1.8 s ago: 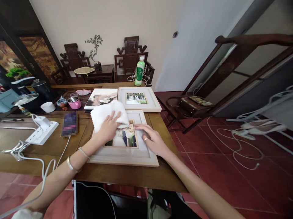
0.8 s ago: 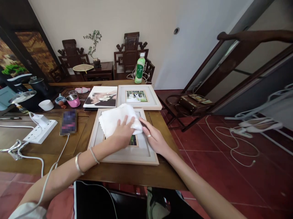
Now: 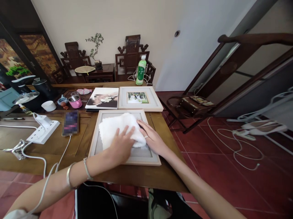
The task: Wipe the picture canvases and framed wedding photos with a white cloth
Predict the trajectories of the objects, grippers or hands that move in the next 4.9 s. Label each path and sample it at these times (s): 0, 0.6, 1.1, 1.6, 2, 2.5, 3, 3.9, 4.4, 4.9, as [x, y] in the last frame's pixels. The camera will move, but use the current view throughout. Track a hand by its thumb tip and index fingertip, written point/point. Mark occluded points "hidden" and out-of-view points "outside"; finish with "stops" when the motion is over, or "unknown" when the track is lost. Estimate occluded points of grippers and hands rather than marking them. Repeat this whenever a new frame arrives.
white cleaning cloth: [121, 130] [122, 110] [92, 115] [98, 141] [97, 116] [103, 140] [97, 124] [105, 130] [108, 123] [113, 149]
left hand: [128, 146]/[134, 141] [126, 120]/[131, 120] [95, 124]/[104, 124] [101, 159]/[112, 153] [99, 123]/[108, 120] [108, 158]/[118, 150] [103, 135]/[110, 133] [106, 145]/[118, 141] [111, 137]/[120, 134] [115, 169]/[128, 163]
right hand: [140, 130]/[135, 121] [144, 137]/[132, 131] [145, 137]/[133, 129] [145, 137]/[133, 129] [140, 134]/[131, 127] [137, 133]/[132, 125] [139, 132]/[132, 126] [141, 133]/[132, 126] [143, 135]/[132, 126] [144, 137]/[132, 126]

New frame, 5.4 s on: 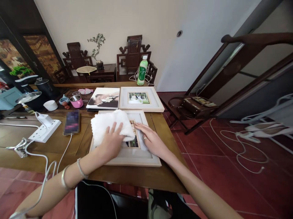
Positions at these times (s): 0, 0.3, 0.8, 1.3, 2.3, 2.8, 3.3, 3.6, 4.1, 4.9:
white cleaning cloth: [112, 127] [115, 117] [121, 144] [119, 115] [125, 133] [113, 142] [96, 144] [88, 129] [101, 115] [100, 117]
left hand: [116, 143]/[124, 137] [120, 131]/[129, 126] [123, 162]/[136, 161] [123, 128]/[132, 127] [131, 149]/[140, 148] [124, 167]/[131, 159] [103, 164]/[113, 159] [90, 139]/[103, 132] [102, 124]/[111, 121] [102, 127]/[111, 122]
right hand: [145, 138]/[133, 126] [145, 137]/[133, 127] [145, 136]/[134, 126] [145, 136]/[137, 124] [142, 129]/[138, 121] [144, 137]/[133, 127] [145, 138]/[133, 128] stops

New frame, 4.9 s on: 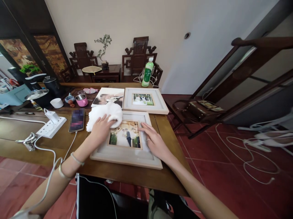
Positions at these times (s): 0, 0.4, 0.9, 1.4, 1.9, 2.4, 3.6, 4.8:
white cleaning cloth: [105, 116] [110, 137] [130, 112] [101, 116] [103, 121] [100, 138] [113, 134] [121, 121]
left hand: [106, 125]/[115, 121] [111, 145]/[126, 138] [128, 122]/[136, 121] [103, 125]/[109, 125] [107, 128]/[115, 126] [106, 154]/[113, 150] [112, 150]/[126, 146] [121, 134]/[133, 132]

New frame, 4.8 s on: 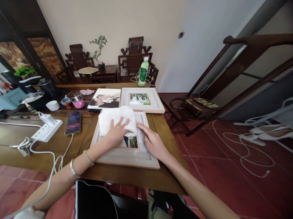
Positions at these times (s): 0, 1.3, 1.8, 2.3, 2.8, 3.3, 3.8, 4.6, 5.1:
white cleaning cloth: [117, 122] [124, 141] [92, 137] [98, 130] [95, 136] [94, 130] [99, 128] [106, 150] [96, 119]
left hand: [118, 135]/[130, 133] [129, 165]/[137, 159] [92, 155]/[105, 155] [104, 144]/[110, 141] [97, 152]/[110, 145] [100, 143]/[107, 140] [104, 141]/[112, 136] [107, 171]/[118, 165] [97, 129]/[106, 126]
right hand: [145, 138]/[135, 125] [144, 132]/[139, 123] [143, 135]/[136, 124] [143, 136]/[134, 126] [146, 139]/[134, 127] [141, 136]/[133, 127] [146, 141]/[133, 128] [143, 138]/[134, 126] [146, 140]/[134, 127]

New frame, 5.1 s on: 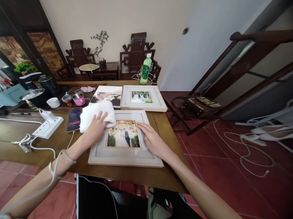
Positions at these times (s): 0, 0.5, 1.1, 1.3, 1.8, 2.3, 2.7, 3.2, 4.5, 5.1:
white cleaning cloth: [98, 116] [104, 138] [105, 124] [105, 150] [105, 116] [118, 148] [113, 114] [121, 142] [126, 134] [95, 122]
left hand: [99, 126]/[107, 124] [106, 153]/[117, 151] [107, 139]/[116, 137] [107, 173]/[118, 165] [108, 127]/[114, 123] [117, 168]/[131, 164] [113, 127]/[125, 123] [121, 158]/[135, 155] [127, 154]/[140, 153] [96, 136]/[109, 131]
right hand: [148, 138]/[135, 125] [147, 138]/[135, 125] [147, 138]/[135, 125] [147, 138]/[135, 125] [148, 139]/[135, 126] [148, 138]/[135, 126] [148, 138]/[135, 126] [147, 138]/[135, 125] [147, 132]/[141, 120] [146, 135]/[138, 122]

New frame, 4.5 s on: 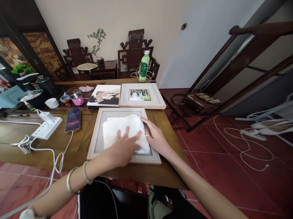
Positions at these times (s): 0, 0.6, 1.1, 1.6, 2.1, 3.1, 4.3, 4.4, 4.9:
white cleaning cloth: [125, 133] [93, 122] [124, 108] [94, 122] [99, 132] [127, 151] [108, 139] [107, 130] [129, 110]
left hand: [126, 152]/[139, 152] [94, 135]/[108, 131] [124, 118]/[130, 118] [97, 131]/[103, 132] [97, 150]/[108, 146] [138, 172]/[142, 166] [115, 155]/[121, 152] [110, 144]/[119, 140] [129, 118]/[135, 119]
right hand: [146, 131]/[139, 119] [145, 133]/[136, 121] [147, 136]/[134, 125] stops

